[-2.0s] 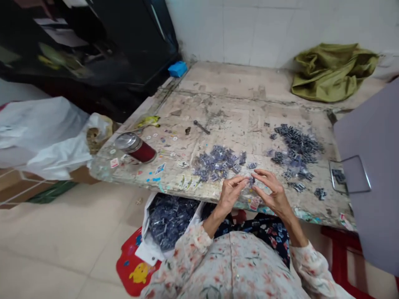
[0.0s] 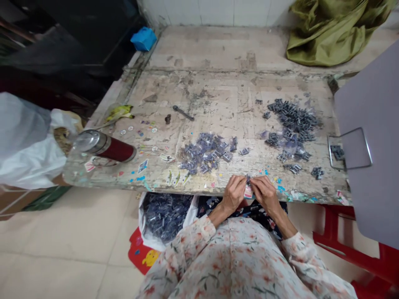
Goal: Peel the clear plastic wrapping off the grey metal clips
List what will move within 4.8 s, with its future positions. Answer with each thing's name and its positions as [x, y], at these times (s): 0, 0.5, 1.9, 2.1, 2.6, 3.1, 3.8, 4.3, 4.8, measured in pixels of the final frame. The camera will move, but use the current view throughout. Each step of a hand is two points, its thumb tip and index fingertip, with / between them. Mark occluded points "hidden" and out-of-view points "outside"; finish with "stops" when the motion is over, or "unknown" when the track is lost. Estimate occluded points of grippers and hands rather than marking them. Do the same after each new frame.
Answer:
grey metal clip in clear wrapping: [248, 179] [249, 179] [238, 166] [230, 165] stops
grey metal clip: hidden hidden hidden hidden hidden [294, 159] [294, 159] [294, 159] [276, 166]
clear plastic wrapping: hidden hidden hidden hidden hidden [267, 168] [266, 176] [262, 176] [259, 177]
left hand: [245, 185]/[251, 180] [246, 187]/[253, 180] [240, 175]/[244, 165] [256, 185]/[264, 179] [254, 182]/[261, 181] [260, 170]/[262, 167] [265, 178]/[263, 177] [265, 177]/[263, 182] [261, 178]/[259, 183]
right hand: [253, 186]/[247, 181] [255, 185]/[249, 183] [287, 166]/[285, 158] [288, 160]/[290, 154] [280, 158]/[281, 155] [271, 167]/[274, 165] [274, 175]/[267, 174] [267, 180]/[262, 176] [270, 167]/[269, 164]

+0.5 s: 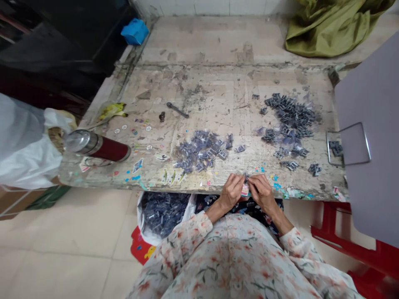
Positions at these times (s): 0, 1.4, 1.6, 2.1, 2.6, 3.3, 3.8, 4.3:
grey metal clip in clear wrapping: [246, 177] [233, 164] [225, 164] stops
grey metal clip: hidden hidden hidden hidden [285, 160] [285, 160] [285, 160] [270, 165]
clear plastic wrapping: hidden hidden hidden hidden [263, 167] [261, 174] [257, 175] [254, 176]
left hand: [242, 186]/[249, 179] [234, 174]/[239, 164] [252, 184]/[259, 177] [250, 181]/[257, 179] [256, 169]/[258, 166] [260, 177]/[259, 176] [260, 177]/[258, 181] [256, 177]/[255, 182]
right hand: [251, 184]/[245, 181] [283, 164]/[282, 156] [285, 158]/[288, 151] [276, 156]/[278, 153] [267, 165]/[270, 163] [269, 174]/[263, 172] [262, 178]/[258, 175] [267, 164]/[265, 162]

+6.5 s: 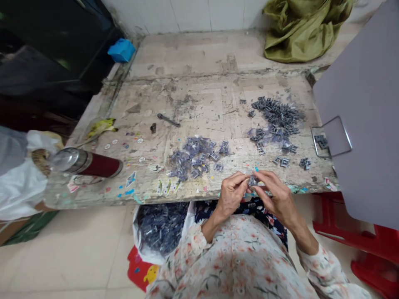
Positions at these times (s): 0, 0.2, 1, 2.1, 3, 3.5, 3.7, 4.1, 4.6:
grey metal clip: hidden hidden hidden hidden hidden hidden [262, 150] [251, 170] [249, 174]
clear plastic wrapping: hidden hidden hidden [256, 134] [250, 171] [247, 168] [248, 168] [245, 169] [247, 172]
left hand: [253, 180]/[256, 182] [252, 181]/[256, 184] [248, 179]/[251, 179] [210, 154]/[210, 145] [251, 169]/[251, 172] [244, 175]/[248, 173] [248, 173]/[250, 172] [247, 167]/[247, 169] [251, 172]/[252, 173]
right hand: [258, 187]/[253, 171] [258, 188]/[251, 174] [254, 187]/[246, 179] [259, 139]/[255, 131] [252, 178]/[251, 175] [264, 152]/[264, 151] [260, 150]/[261, 150] [256, 167]/[255, 167] [256, 184]/[250, 176]

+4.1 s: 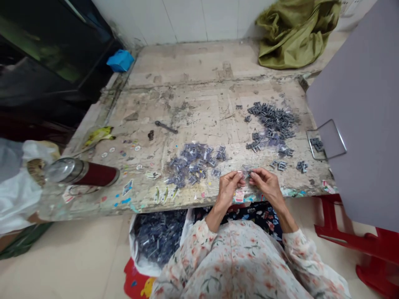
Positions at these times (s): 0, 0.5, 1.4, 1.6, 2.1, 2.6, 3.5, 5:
grey metal clip: [249, 175] [246, 180] [247, 179] [249, 178] [250, 179] [249, 180] [249, 179] [246, 183]
clear plastic wrapping: [243, 174] [244, 178] [246, 177] [248, 177] [249, 177] [248, 179] [248, 179] [245, 182]
left hand: [244, 173]/[244, 175] [247, 178]/[248, 178] [245, 182]/[252, 176] [245, 184]/[252, 176] [245, 186]/[251, 177] [246, 187]/[251, 177] [245, 187]/[252, 180] [243, 187]/[248, 185]
right hand: [253, 172]/[252, 172] [253, 190]/[247, 182] [252, 190]/[247, 179] [253, 188]/[248, 180] [252, 187]/[251, 175] [250, 187]/[250, 178] [251, 185]/[248, 179] [251, 186]/[248, 185]

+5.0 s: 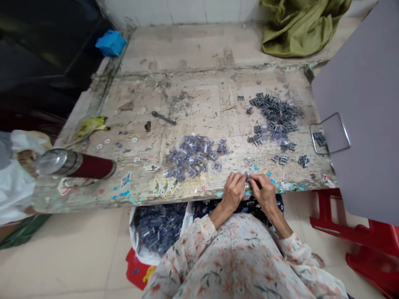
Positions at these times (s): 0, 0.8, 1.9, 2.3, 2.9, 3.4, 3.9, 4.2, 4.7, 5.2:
left hand: [244, 181]/[249, 179] [255, 174]/[255, 173] [250, 173]/[251, 179] [250, 176]/[255, 177] [246, 182]/[255, 173] [249, 187]/[260, 178] [247, 173]/[252, 174] [246, 180]/[251, 175] [246, 180]/[252, 176] [206, 147]/[204, 138]
right hand: [252, 180]/[249, 179] [258, 172]/[255, 176] [258, 186]/[250, 177] [256, 188]/[251, 178] [256, 184]/[254, 175] [256, 186]/[254, 181] [255, 182]/[247, 175] [253, 180]/[249, 176] [252, 179]/[249, 178] [288, 145]/[289, 139]

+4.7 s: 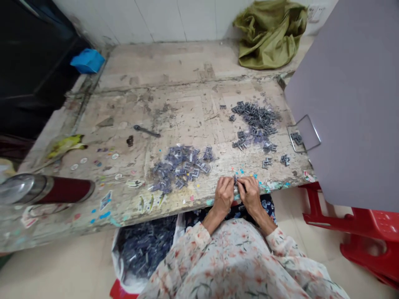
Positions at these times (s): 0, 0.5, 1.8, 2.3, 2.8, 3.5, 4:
grey metal clip: hidden hidden [267, 164] [267, 164] [247, 179] [238, 186] [235, 189]
clear plastic wrapping: hidden hidden [235, 177] [239, 178] [238, 181] [237, 185] [235, 186]
left hand: [233, 185]/[239, 180] [189, 157]/[187, 148] [239, 180]/[237, 176] [241, 179]/[241, 178] [240, 180]/[240, 180] [239, 183]/[241, 183] [237, 184]/[239, 187]
right hand: [239, 183]/[236, 182] [268, 147]/[269, 141] [252, 177]/[249, 170] [267, 167]/[264, 162] [251, 180]/[245, 179] [248, 196]/[239, 188] [247, 197]/[237, 191]

